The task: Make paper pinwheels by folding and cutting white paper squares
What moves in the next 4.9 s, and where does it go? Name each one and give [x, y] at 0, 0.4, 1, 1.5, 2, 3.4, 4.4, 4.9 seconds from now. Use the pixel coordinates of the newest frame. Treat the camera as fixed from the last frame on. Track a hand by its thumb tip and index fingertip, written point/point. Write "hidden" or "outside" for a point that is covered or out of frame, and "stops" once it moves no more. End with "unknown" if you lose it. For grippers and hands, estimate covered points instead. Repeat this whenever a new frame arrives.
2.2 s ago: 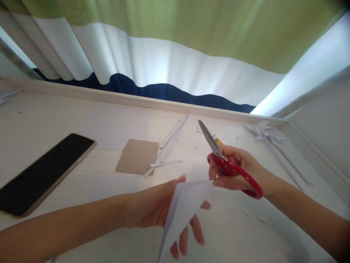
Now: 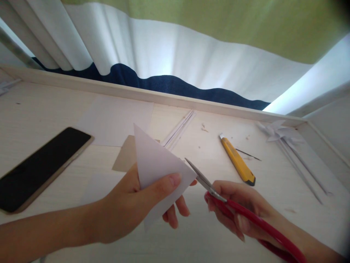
red-handled scissors: [230, 205] [231, 204] [228, 204] [227, 204] [226, 206] [223, 202] [223, 214] [220, 212]
folded white paper triangle: [160, 172] [158, 170] [159, 171] [158, 171] [158, 172] [160, 175] [167, 191] [166, 190]
left hand: [185, 176]/[192, 186] [181, 175]/[191, 183] [183, 178]/[191, 186] [183, 177]/[191, 186] [183, 178]/[190, 188] [180, 177]/[191, 190] [188, 195]/[195, 220] [185, 194]/[193, 222]
right hand: [245, 224]/[212, 213] [239, 225]/[212, 210] [232, 221]/[211, 210] [239, 224]/[214, 217] [232, 222]/[217, 220] [227, 219]/[215, 217] [225, 229]/[206, 226] [223, 228]/[204, 223]

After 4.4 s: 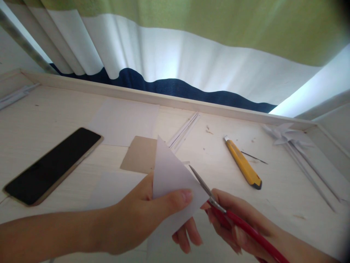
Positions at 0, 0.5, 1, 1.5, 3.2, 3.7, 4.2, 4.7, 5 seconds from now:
red-handled scissors: [229, 214] [226, 212] [225, 212] [224, 211] [222, 212] [220, 212] [217, 207] [206, 165] [209, 164]
folded white paper triangle: [174, 188] [173, 187] [173, 187] [173, 187] [178, 194] [180, 202] [180, 200] [177, 180] [174, 163]
left hand: [194, 193]/[202, 217] [192, 193]/[199, 219] [193, 191]/[200, 219] [192, 189]/[204, 207] [198, 200]/[210, 221] [204, 207]/[212, 237] [199, 204]/[211, 230] [179, 163]/[196, 205] [154, 136]/[202, 181]
right hand: [231, 228]/[212, 225] [229, 227]/[209, 223] [231, 230]/[213, 228] [229, 229]/[213, 225] [229, 232]/[205, 224] [221, 226]/[206, 228] [218, 218]/[202, 219] [207, 175]/[209, 162] [209, 174]/[214, 165]

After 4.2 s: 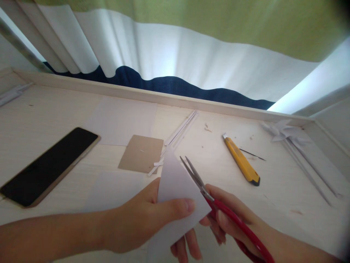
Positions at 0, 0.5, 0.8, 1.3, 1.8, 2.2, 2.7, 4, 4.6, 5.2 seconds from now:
red-handled scissors: [216, 205] [204, 163] [208, 162] [206, 163] [209, 165] stops
folded white paper triangle: [178, 199] [174, 179] [172, 162] [185, 177] [183, 199] [176, 196] [173, 201] [179, 186] [183, 199] [184, 203]
left hand: [197, 202]/[208, 228] [176, 161]/[194, 203] [151, 134]/[200, 179] [192, 167]/[189, 178] [182, 185]/[179, 185] [173, 185]/[176, 179] [168, 190]/[164, 154] [183, 184]/[185, 184] [182, 188]/[189, 188] [183, 189]/[185, 185]
right hand: [217, 216]/[200, 217] [205, 173]/[208, 160] [208, 172]/[212, 162] [205, 170]/[207, 166] [194, 190]/[188, 175] [178, 187]/[183, 187] [183, 202]/[199, 198] [188, 200]/[186, 201] [187, 194]/[188, 186] [186, 194]/[183, 186]

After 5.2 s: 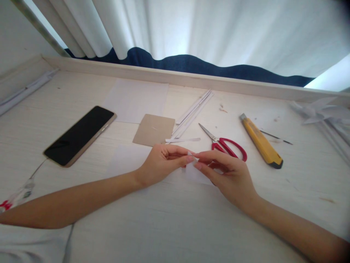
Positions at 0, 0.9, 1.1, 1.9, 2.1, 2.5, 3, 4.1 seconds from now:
folded white paper triangle: [194, 173] [194, 175] [194, 175] [194, 175] [195, 176] [194, 176] [189, 162] [208, 170]
left hand: [194, 160]/[196, 157] [195, 163]/[196, 159] [195, 162]/[197, 158] [195, 162]/[196, 159] [194, 160]/[196, 160] [192, 157]/[192, 161] [186, 143]/[188, 146] [188, 151]/[193, 153]
right hand: [197, 166]/[194, 158] [198, 166]/[196, 159] [197, 166]/[195, 159] [199, 168]/[203, 168] [198, 169]/[203, 169] [196, 168]/[202, 165] [195, 164]/[196, 171] [186, 188]/[181, 181]

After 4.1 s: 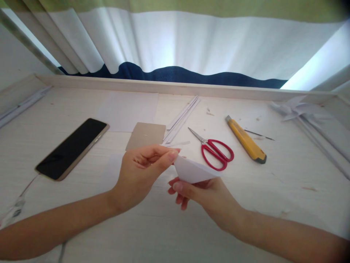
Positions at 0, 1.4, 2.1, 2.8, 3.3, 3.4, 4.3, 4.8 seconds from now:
folded white paper triangle: [192, 170] [188, 167] [194, 166] [206, 162] [210, 168] [207, 162] [202, 152] [199, 157]
left hand: [174, 154]/[178, 155] [172, 149]/[173, 152] [176, 154]/[178, 156] [182, 161]/[183, 167] [190, 180]/[188, 188] [187, 176]/[186, 184] [183, 168]/[181, 175] [186, 174]/[183, 182]
right hand: [173, 189]/[170, 183] [192, 170]/[189, 199] [205, 157]/[199, 190] [214, 141]/[220, 166] [223, 131]/[223, 159] [220, 135]/[221, 163] [195, 159]/[199, 173] [205, 147]/[200, 179]

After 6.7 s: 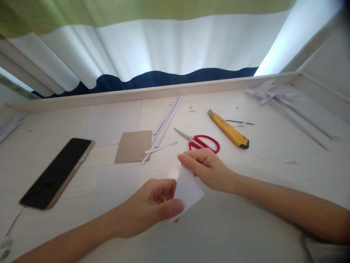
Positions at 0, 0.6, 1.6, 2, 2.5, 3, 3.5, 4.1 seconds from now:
red-handled scissors: [197, 141] [197, 141] [193, 144] [195, 149] [196, 150] [188, 153] stops
folded white paper triangle: [188, 190] [161, 175] [147, 157] [162, 153] [162, 153] [164, 154] stops
left hand: [187, 203]/[181, 215] [173, 174]/[170, 190] [162, 163]/[162, 167] [182, 155]/[176, 159] [169, 142]/[175, 158] [172, 143]/[181, 162] [174, 142]/[182, 160] [173, 145]/[183, 163]
right hand: [178, 158]/[194, 174] [174, 178]/[191, 194] [198, 147]/[201, 145] [199, 152]/[189, 155] [201, 156]/[193, 164] [196, 163]/[190, 169] [196, 162]/[190, 167] [195, 165]/[191, 169]

